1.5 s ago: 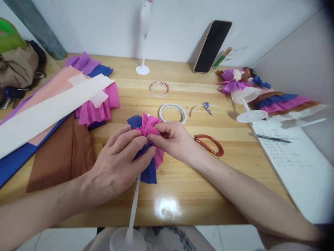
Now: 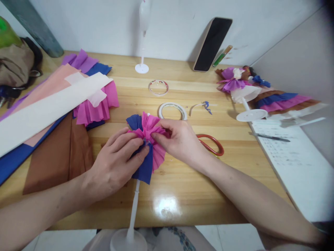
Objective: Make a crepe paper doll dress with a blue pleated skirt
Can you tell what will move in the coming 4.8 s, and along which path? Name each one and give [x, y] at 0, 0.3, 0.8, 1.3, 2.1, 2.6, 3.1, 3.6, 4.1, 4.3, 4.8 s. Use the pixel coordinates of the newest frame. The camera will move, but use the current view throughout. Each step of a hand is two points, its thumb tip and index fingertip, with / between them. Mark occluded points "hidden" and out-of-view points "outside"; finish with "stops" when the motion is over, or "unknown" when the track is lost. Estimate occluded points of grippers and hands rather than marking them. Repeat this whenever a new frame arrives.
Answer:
left hand: [139, 154]/[149, 150] [138, 154]/[148, 148] [139, 154]/[149, 149] [134, 151]/[146, 145] [140, 143]/[137, 137] [137, 142]/[137, 145] [137, 142]/[139, 143] [136, 141]/[137, 142] [145, 150]/[144, 140] [148, 152]/[142, 143] [142, 153]/[146, 148]
right hand: [154, 135]/[156, 140] [152, 140]/[156, 143] [152, 142]/[155, 145] [149, 139]/[150, 144] [146, 137]/[146, 138] [143, 129]/[149, 137] [138, 133]/[145, 142] [141, 128]/[144, 137] [136, 128]/[145, 137] [136, 127]/[146, 137] [140, 129]/[150, 136]

